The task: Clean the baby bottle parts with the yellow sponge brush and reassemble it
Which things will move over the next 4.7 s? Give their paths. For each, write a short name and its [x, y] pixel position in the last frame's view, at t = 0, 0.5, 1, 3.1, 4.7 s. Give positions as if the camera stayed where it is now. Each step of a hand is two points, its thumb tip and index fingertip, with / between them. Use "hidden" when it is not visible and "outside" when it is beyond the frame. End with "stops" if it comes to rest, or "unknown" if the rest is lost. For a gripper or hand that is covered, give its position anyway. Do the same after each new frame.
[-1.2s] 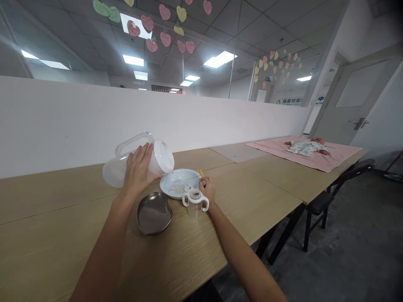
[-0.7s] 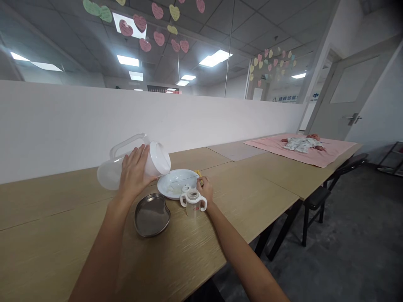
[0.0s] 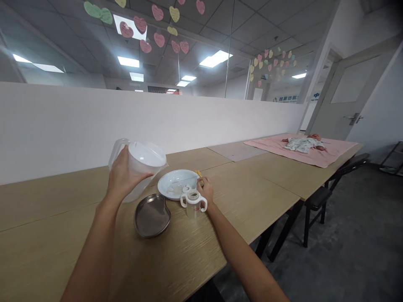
translucent plastic pitcher: [137, 168] [153, 172] [152, 174] [102, 188] [110, 190]
left hand: [153, 170]/[134, 144] [177, 183]/[168, 146] [177, 186]/[178, 152] [117, 167]/[46, 171] unknown

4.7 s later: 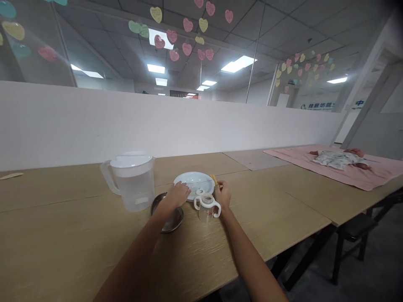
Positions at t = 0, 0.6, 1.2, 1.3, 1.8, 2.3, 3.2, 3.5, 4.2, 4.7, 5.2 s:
yellow sponge brush with green handle: [216, 181] [215, 182] [219, 178] [221, 176] [206, 173] [201, 182] [200, 183] [201, 181] [205, 175] [201, 175] [202, 176]
right hand: [218, 185]/[217, 183] [214, 192]/[214, 192] [222, 189]/[223, 185] [224, 188]/[224, 184] [216, 183]/[212, 180] [212, 188]/[208, 187] [212, 188]/[210, 191] [213, 187]/[211, 190] [216, 183]/[215, 187] [211, 183]/[211, 187] [214, 183]/[213, 190]

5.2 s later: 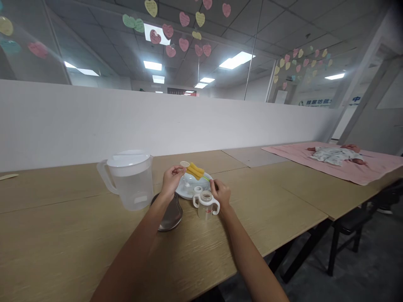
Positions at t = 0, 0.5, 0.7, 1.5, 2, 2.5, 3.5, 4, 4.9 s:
yellow sponge brush with green handle: [200, 174] [202, 175] [205, 173] [201, 176] [203, 174] [195, 184] [199, 177] [204, 175] [204, 173]
bottle straw with white weighted ball: [185, 174] [185, 173] [187, 175] [188, 172] [188, 170] [184, 172] [185, 174] [173, 184] hidden
left hand: [188, 169]/[185, 169] [186, 167]/[187, 166] [188, 167]/[189, 168] [188, 168]/[186, 169] [185, 166]/[184, 167] [185, 165]/[186, 165] [188, 169]/[184, 168] [172, 182]/[172, 181] [179, 194]/[176, 193]
right hand: [212, 181]/[211, 188] [213, 179]/[214, 190] [214, 178]/[213, 189] [212, 179]/[213, 187] [214, 178]/[214, 185] [207, 182]/[211, 190] [212, 180]/[212, 186] [218, 183]/[217, 181] [217, 177]/[219, 176]

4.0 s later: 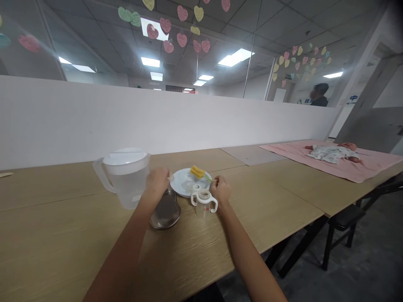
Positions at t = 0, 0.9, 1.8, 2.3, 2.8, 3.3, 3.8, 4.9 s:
bottle straw with white weighted ball: [170, 183] hidden [163, 212] stops
clear bottle cap: hidden hidden [190, 187] [193, 175] [195, 171] [198, 179] stops
left hand: [170, 180]/[170, 179] [177, 192]/[174, 191] [192, 187]/[188, 191] [194, 183]/[194, 182] [190, 170]/[188, 168] [195, 177]/[192, 180] [192, 182]/[195, 171] [192, 174]/[188, 182]
right hand: [216, 181]/[215, 179] [215, 176]/[217, 174] [227, 171]/[221, 177] [232, 172]/[223, 177] [225, 170]/[219, 176] stops

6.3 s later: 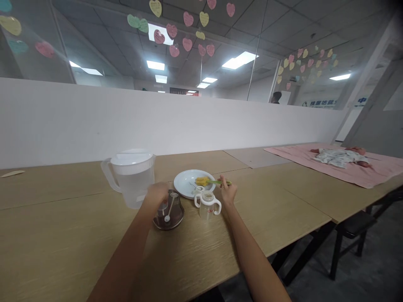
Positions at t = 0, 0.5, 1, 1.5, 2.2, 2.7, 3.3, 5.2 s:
clear silicone nipple: hidden [191, 191] [191, 190] [190, 187] [187, 173] [188, 173] [188, 172] [192, 173]
left hand: [165, 202]/[168, 194] [193, 193]/[191, 196] [191, 191]/[190, 194] [186, 186]/[187, 186] [186, 177]/[186, 175] [187, 174]/[186, 173] [186, 173]/[187, 172] [190, 174]/[188, 173]
right hand: [222, 175]/[218, 182] [227, 174]/[218, 182] [229, 174]/[218, 182] [228, 175]/[219, 180] [231, 173]/[223, 176] [228, 173]/[223, 179] [229, 174]/[226, 180] [229, 173]/[227, 181]

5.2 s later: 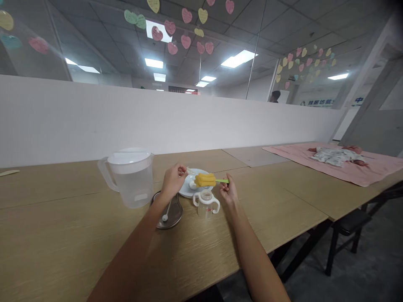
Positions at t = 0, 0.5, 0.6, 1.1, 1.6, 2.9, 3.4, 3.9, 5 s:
yellow sponge brush with green handle: [212, 180] [207, 178] [207, 179] [211, 174] [210, 174] [209, 181] [211, 179] [204, 183] hidden
clear silicone nipple: [190, 172] [189, 175] [186, 175] [170, 212] [165, 208] [171, 212] stops
white bottle collar ring: [193, 185] [193, 185] [193, 185] [193, 185] [193, 185] [193, 185] [193, 185] [193, 185] [189, 175]
left hand: [188, 173]/[187, 172] [190, 176]/[188, 174] [187, 177]/[186, 175] [169, 209]/[173, 209] [164, 204]/[167, 205] [170, 202]/[176, 199] unknown
right hand: [228, 172]/[226, 180] [229, 174]/[225, 180] [229, 175]/[224, 180] [231, 181]/[227, 181] [230, 181]/[226, 182] [232, 175]/[224, 180] [228, 174]/[220, 180] [223, 173]/[216, 182] unknown

